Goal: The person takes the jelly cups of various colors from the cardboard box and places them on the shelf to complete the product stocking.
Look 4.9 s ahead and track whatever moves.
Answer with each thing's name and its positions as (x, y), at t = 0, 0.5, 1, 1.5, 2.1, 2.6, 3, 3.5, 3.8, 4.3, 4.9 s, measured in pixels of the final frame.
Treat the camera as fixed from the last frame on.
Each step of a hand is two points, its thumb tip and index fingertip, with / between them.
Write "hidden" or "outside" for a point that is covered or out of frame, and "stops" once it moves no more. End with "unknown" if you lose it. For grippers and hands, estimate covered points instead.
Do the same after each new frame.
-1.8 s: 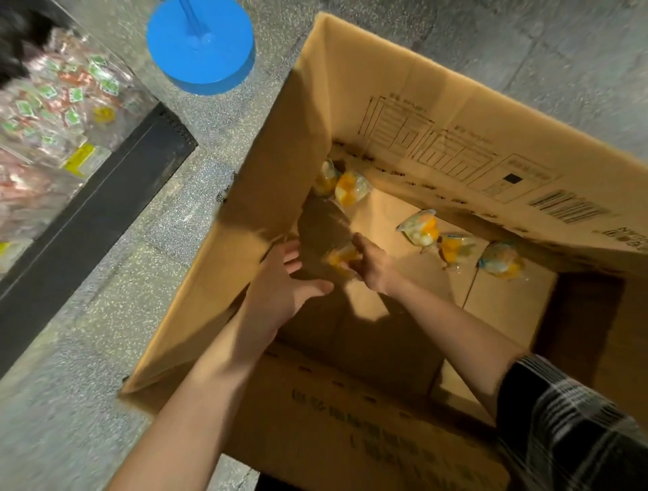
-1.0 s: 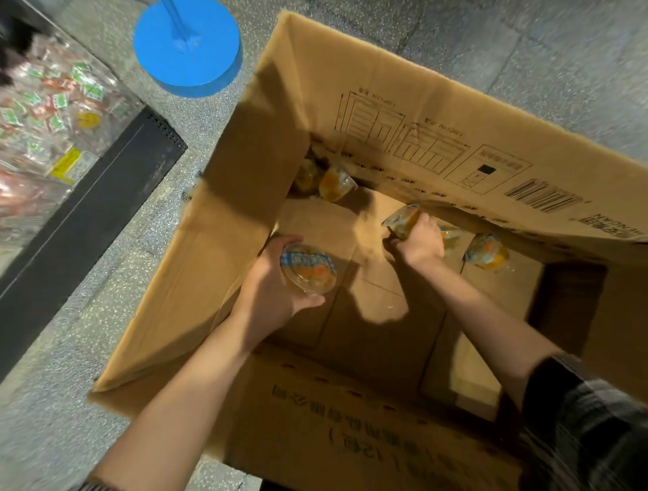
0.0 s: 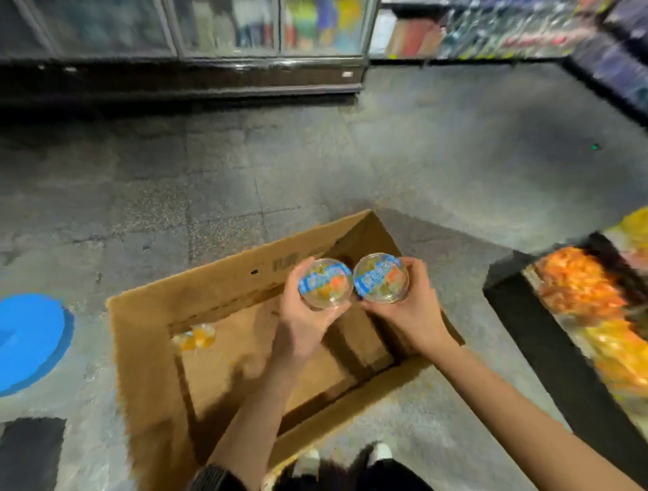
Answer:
orange jelly cup with blue-striped lid: (325, 283) outside outside outside outside outside outside outside outside hidden hidden
orange jelly cup with blue-striped lid: (381, 278) outside hidden hidden outside outside outside outside outside hidden hidden
left hand: (354, 311)/(318, 265) outside outside outside outside outside outside outside outside outside outside
right hand: (358, 308)/(389, 268) outside unknown

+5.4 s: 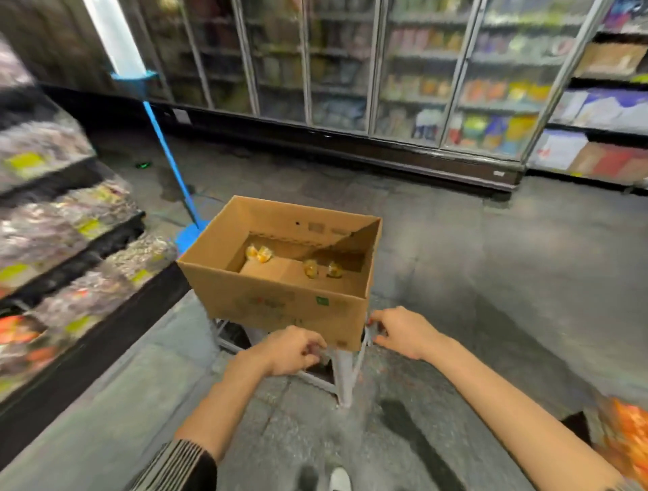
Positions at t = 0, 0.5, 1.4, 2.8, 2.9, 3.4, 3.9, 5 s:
orange jelly cup with blue-striped lid: (251, 252) (251, 252) (251, 252) (243, 275) (243, 275) (245, 275) (248, 274) (518, 308)
orange jelly cup with blue-striped lid: (264, 254) (264, 254) (264, 254) (264, 254) (296, 260) (289, 269) (285, 269) (499, 280)
left hand: (319, 355)/(328, 346) (238, 254)/(242, 248) (208, 238)/(209, 231) (232, 241)/(226, 234) (232, 242)/(225, 235) (235, 245)/(225, 230) (234, 245)/(223, 238) (443, 260)/(495, 238)
right hand: (372, 334)/(366, 323) (308, 269)/(296, 265) (248, 255)/(245, 243) (241, 256)/(247, 258) (269, 262)/(278, 256) (282, 268)/(285, 261) (270, 266)/(282, 253) (459, 283)/(526, 252)

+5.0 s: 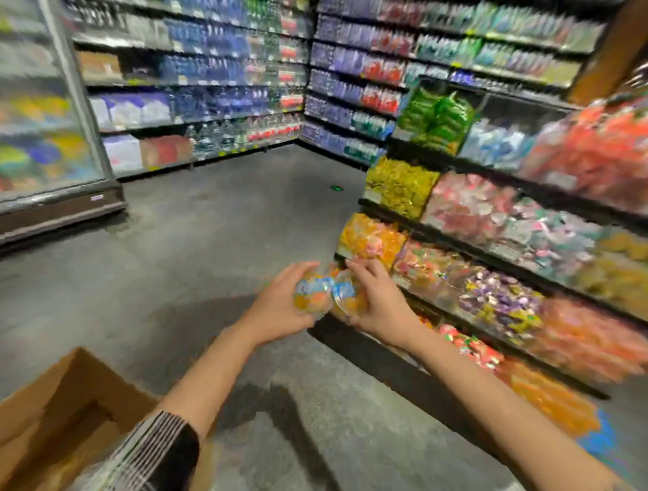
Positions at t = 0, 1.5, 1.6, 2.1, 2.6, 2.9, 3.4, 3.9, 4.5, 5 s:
orange jelly cup with blue-striped lid: (315, 291) (624, 269) (625, 266) (602, 263) (601, 262) (608, 259) hidden hidden hidden hidden
orange jelly cup with blue-striped lid: (347, 292) outside outside outside outside outside hidden hidden hidden hidden
left hand: (318, 316)/(319, 268) outside outside (641, 254)/(637, 242) outside/(641, 241) outside/(643, 237) (576, 249)/(577, 243) (463, 298)/(456, 297) (334, 484)/(323, 475) outside
right hand: (343, 319)/(348, 263) outside outside (643, 270)/(639, 266) outside outside (618, 236)/(599, 236) (494, 277)/(479, 272) (346, 394)/(332, 397) (144, 459)/(145, 465)

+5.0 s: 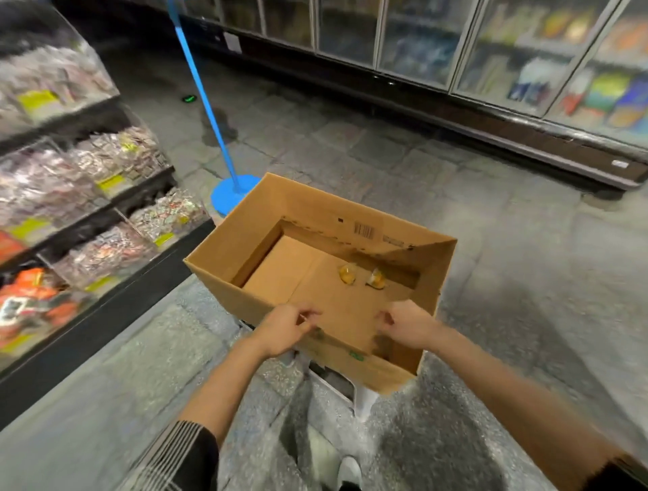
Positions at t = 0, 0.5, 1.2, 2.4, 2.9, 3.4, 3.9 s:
orange jelly cup with blue-striped lid: (347, 273) (347, 273) (337, 275) (313, 279) (356, 254) (576, 413) hidden
orange jelly cup with blue-striped lid: (376, 278) (376, 278) (376, 278) (359, 296) (386, 284) outside hidden
left hand: (316, 320)/(322, 314) (301, 268)/(307, 266) (309, 270)/(307, 260) (319, 279)/(317, 264) (361, 267)/(363, 250) (551, 454)/(601, 377) unknown
right hand: (377, 323)/(374, 326) (348, 297)/(350, 294) (332, 283)/(344, 279) (351, 301)/(365, 291) (382, 280)/(393, 278) outside unknown

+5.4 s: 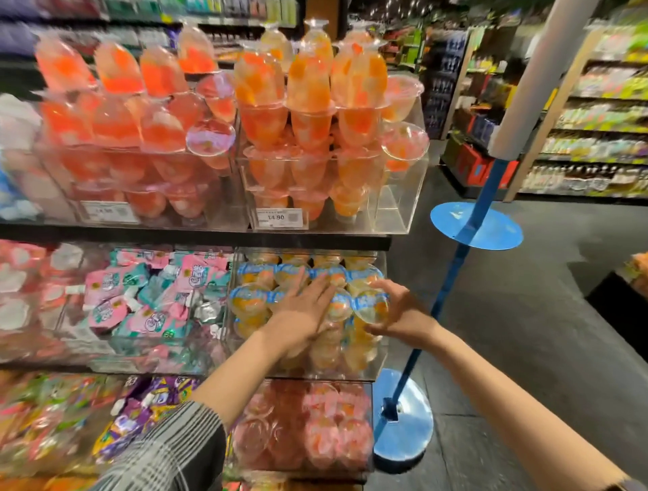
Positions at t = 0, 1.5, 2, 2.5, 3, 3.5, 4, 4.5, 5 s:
left hand: (326, 323)/(322, 294) (198, 412)/(213, 374) unknown
right hand: (361, 328)/(367, 286) (260, 378)/(247, 351) unknown

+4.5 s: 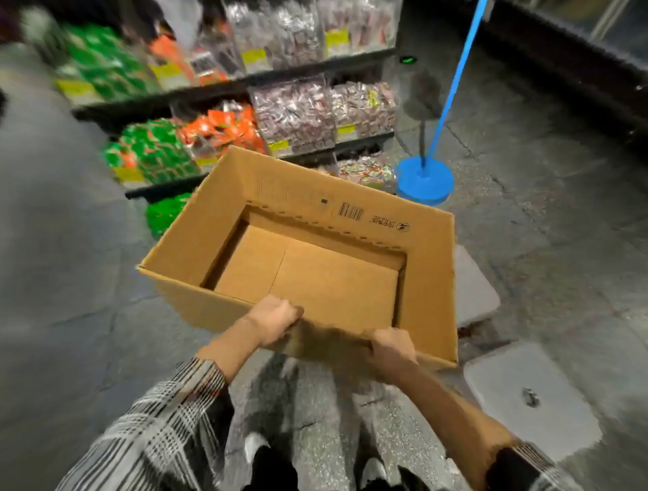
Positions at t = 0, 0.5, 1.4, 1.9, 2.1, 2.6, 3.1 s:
large open cardboard box: (309, 263) (102, 300) outside (67, 250) (103, 248) (127, 248) (128, 247)
left hand: (286, 326)/(292, 320) (40, 358)/(48, 342) outside outside/(16, 253) (46, 261)/(60, 254) (85, 263)/(97, 257) (85, 268)/(93, 266)
right hand: (362, 345)/(363, 341) (117, 325)/(121, 319) outside (56, 252)/(53, 248) (94, 253)/(91, 249) (124, 255)/(118, 251) (124, 260)/(125, 257)

